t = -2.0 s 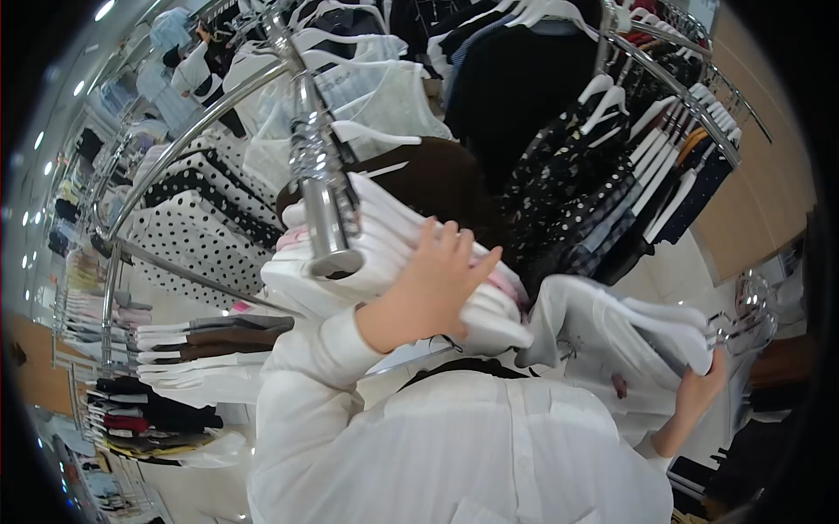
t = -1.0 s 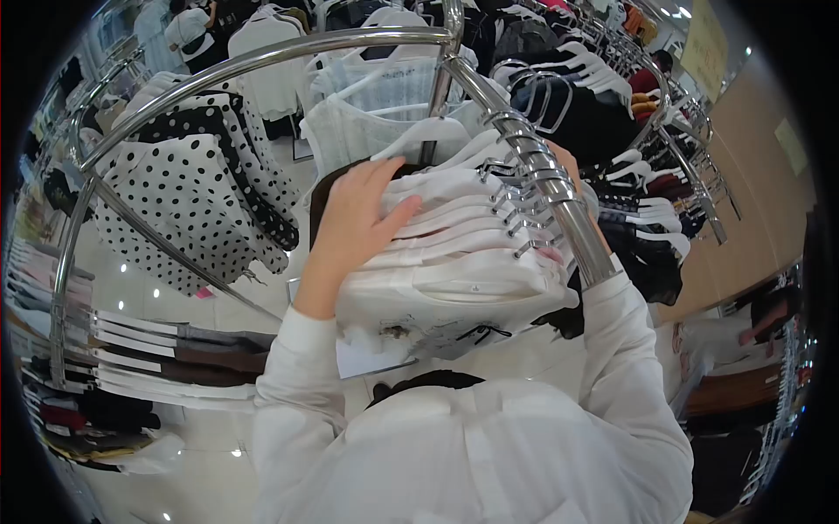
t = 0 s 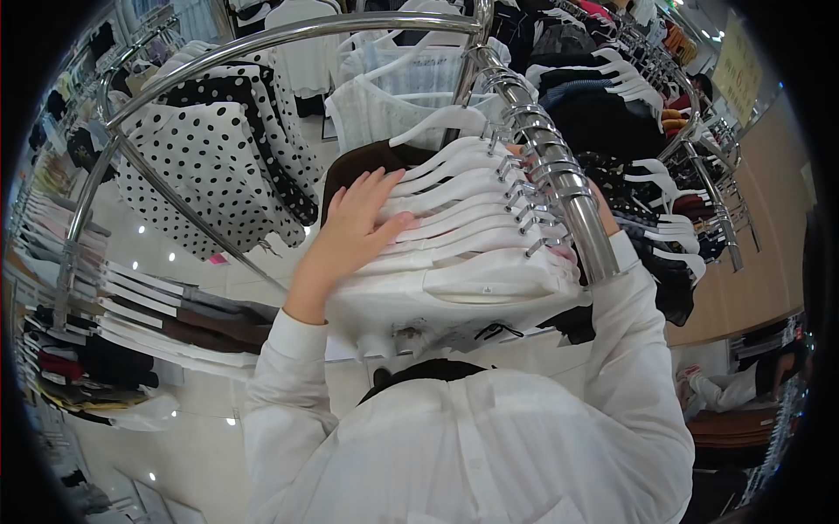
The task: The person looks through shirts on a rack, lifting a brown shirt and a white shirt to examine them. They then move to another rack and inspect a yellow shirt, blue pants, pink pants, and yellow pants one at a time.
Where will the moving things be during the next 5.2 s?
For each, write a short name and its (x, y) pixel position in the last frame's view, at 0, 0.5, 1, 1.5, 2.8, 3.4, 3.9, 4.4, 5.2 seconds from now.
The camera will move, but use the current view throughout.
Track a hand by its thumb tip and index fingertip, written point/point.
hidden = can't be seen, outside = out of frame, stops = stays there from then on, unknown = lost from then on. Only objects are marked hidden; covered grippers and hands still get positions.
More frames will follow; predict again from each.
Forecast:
brown T-shirt with glitter logo: (364, 164) (368, 158) (624, 242) (642, 343) outside outside outside (259, 490) (215, 431)
white T-shirt with small embossed logo: (184, 360) (184, 360) (184, 360) (184, 360) (184, 360) (184, 360) (184, 360) (184, 360) (177, 301)
white T-shirt on hanger: (184, 347) (184, 347) (184, 347) (184, 347) (184, 347) (184, 347) (184, 347) (184, 347) (173, 291)
left hand: (404, 218)/(397, 179) (442, 268)/(434, 198) (432, 265)/(470, 217) (435, 266)/(471, 225) (401, 454)/(403, 425) (329, 515)/(321, 474) (220, 418)/(188, 393) (129, 281)/(101, 267) (130, 241)/(108, 226)
right hand: (509, 133)/(507, 132) (519, 127)/(517, 129) (678, 233)/(673, 236) (728, 402)/(725, 395) (687, 452)/(674, 450) (570, 420)/(561, 402) (513, 503)/(509, 488) (397, 506)/(403, 493) (322, 446)/(328, 426)

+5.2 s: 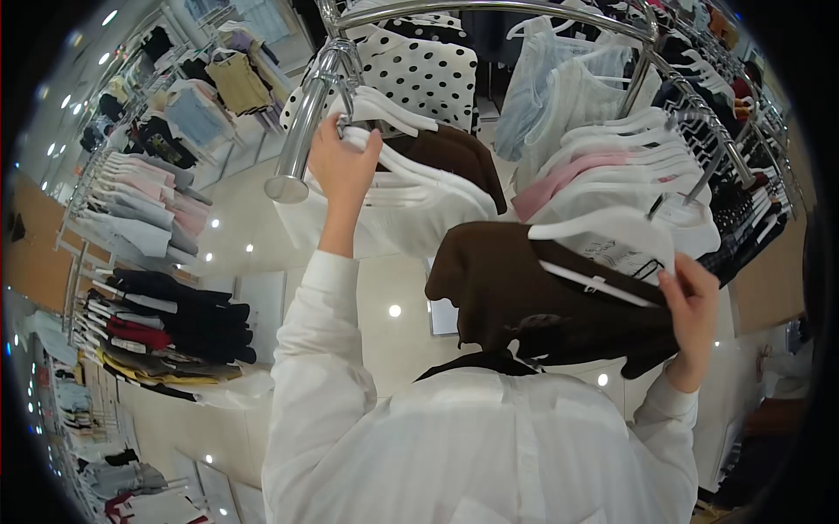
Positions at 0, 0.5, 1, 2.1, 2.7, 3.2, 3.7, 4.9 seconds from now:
brown T-shirt with glitter logo: (551, 304) (597, 256) (454, 227) (440, 202) stops
white T-shirt with small embossed logo: (387, 223) (390, 306) (401, 310) (388, 307) stops
white T-shirt on hanger: (433, 190) (428, 264) (430, 272) (454, 250) (438, 236) stops
left hand: (373, 134)/(338, 115) (329, 197)/(332, 185) (328, 221)/(318, 190) (311, 220)/(309, 197) (285, 230)/(286, 212) (278, 257)/(277, 229) (289, 262)/(292, 226) (276, 181)/(274, 165)
right hand: (661, 278)/(665, 258) (648, 144)/(634, 121) (398, 183)/(398, 182) (395, 119)/(390, 100) (408, 141)/(391, 126) (422, 146)/(407, 129) (431, 139)/(433, 129) (423, 132)/(421, 111)

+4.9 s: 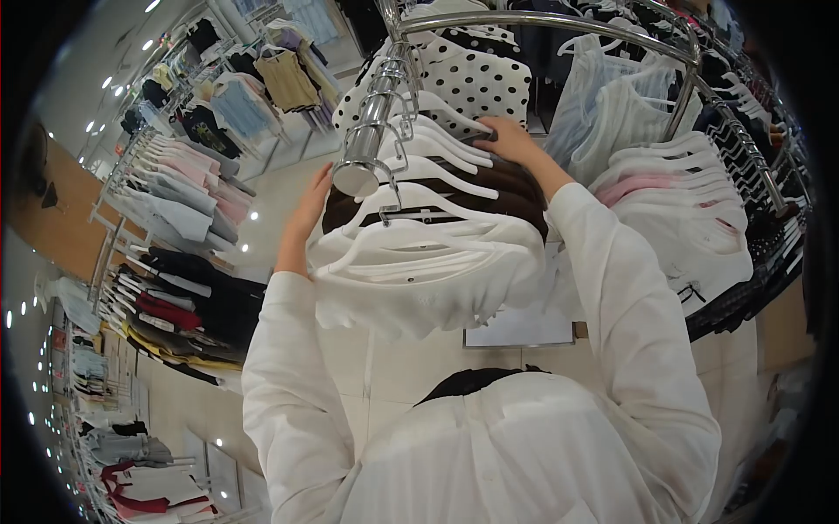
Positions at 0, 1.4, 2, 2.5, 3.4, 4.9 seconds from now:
white T-shirt with small embossed logo: (419, 301) (432, 305) (428, 319) (411, 359) (413, 452) (419, 500)
left hand: (330, 178)/(328, 162) (366, 345)/(361, 338) (333, 375)/(343, 361) (334, 386)/(346, 377) (376, 495)/(406, 469) (392, 442)/(391, 401)
right hand: (477, 143)/(476, 122) (521, 329)/(520, 328) (488, 311)/(487, 304) (476, 405)/(479, 390) (475, 453)/(470, 429) (515, 520)/(518, 491)

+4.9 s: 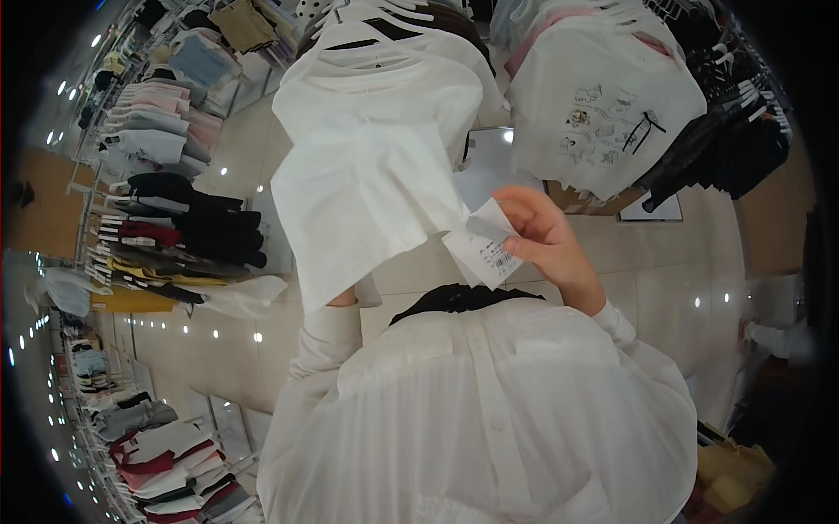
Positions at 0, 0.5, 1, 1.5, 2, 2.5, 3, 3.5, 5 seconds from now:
white T-shirt with small embossed logo: (374, 164) (381, 145) (386, 136) (387, 150) (387, 162) (373, 165) (366, 175) (363, 174) (348, 174)
left hand: (353, 186)/(352, 154) (385, 222)/(375, 187) (416, 212)/(410, 182) (436, 238)/(427, 210) (425, 243)/(418, 216) (409, 243)/(401, 215) (403, 250)/(394, 222) (411, 247)/(402, 217) (376, 225)/(360, 197)
right hand: (507, 247)/(495, 195) (516, 224)/(505, 178) (470, 206)/(460, 164) (459, 207)/(462, 189) (459, 195)/(455, 196) (426, 207)/(419, 199) (456, 198)/(436, 195) (453, 215)/(446, 180) (435, 268)/(426, 254)

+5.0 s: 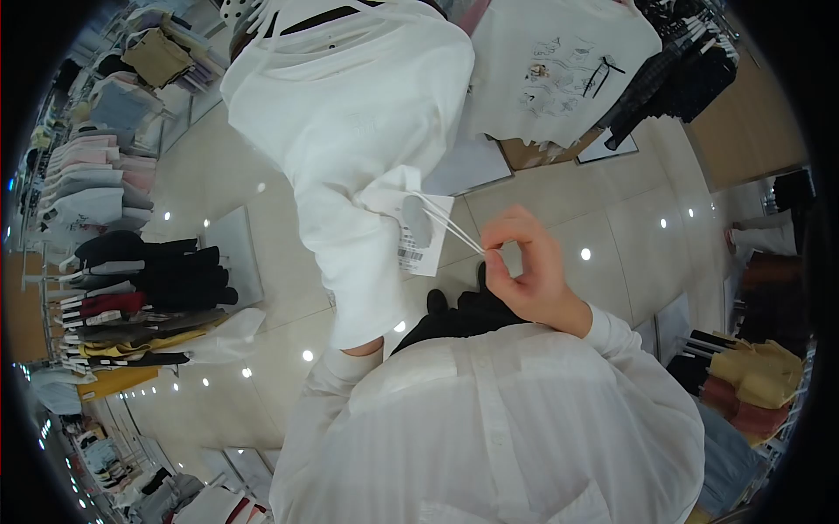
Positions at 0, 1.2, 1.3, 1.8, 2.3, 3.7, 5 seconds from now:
white T-shirt with small embossed logo: (357, 164) (348, 160) (343, 160) (328, 172) (334, 152) (267, 206) (308, 207)
left hand: (400, 220)/(376, 190) (393, 218)/(373, 183) (383, 222)/(360, 185) (381, 231)/(355, 201) (299, 214)/(306, 192) (210, 315)/(212, 301) (230, 305)/(226, 296)
right hand: (490, 254)/(486, 240) (441, 231)/(438, 183) (432, 235)/(421, 188) (413, 257)/(403, 215) (466, 197)/(443, 165) (467, 141)/(450, 142) (537, 157)/(522, 153)

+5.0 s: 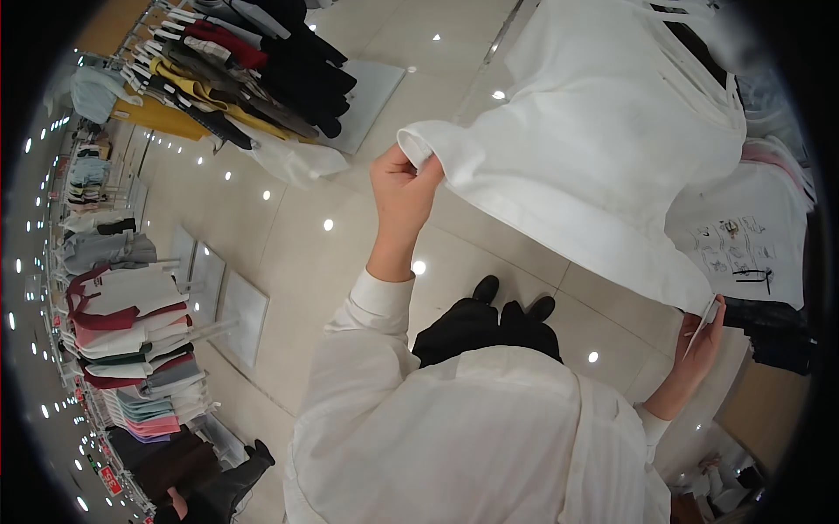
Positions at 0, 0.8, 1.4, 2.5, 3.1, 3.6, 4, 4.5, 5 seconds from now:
white T-shirt with small embossed logo: (603, 164) (641, 158) (660, 159) (614, 105) (591, 93) (595, 82) (612, 69) (621, 49) (683, 102)
white T-shirt on hanger: hidden (585, 18) (585, 18) (615, 88) (583, 46) (609, 52) (635, 58) (617, 76) (654, 93)
grey T-shirt on hanger: hidden hidden outside outside (610, 17) outside outside outside hidden
left hand: (440, 151)/(444, 139) (463, 147)/(465, 135) (647, 69)/(620, 5) outside (599, 17)/(599, 20) outside outside outside outside
right hand: (723, 308)/(717, 293) (725, 304)/(721, 296) (682, 268)/(680, 266) (744, 94)/(733, 89) (732, 76)/(721, 82) (727, 79)/(721, 85) (724, 74)/(719, 84) (727, 94)/(722, 92) (731, 205)/(749, 195)

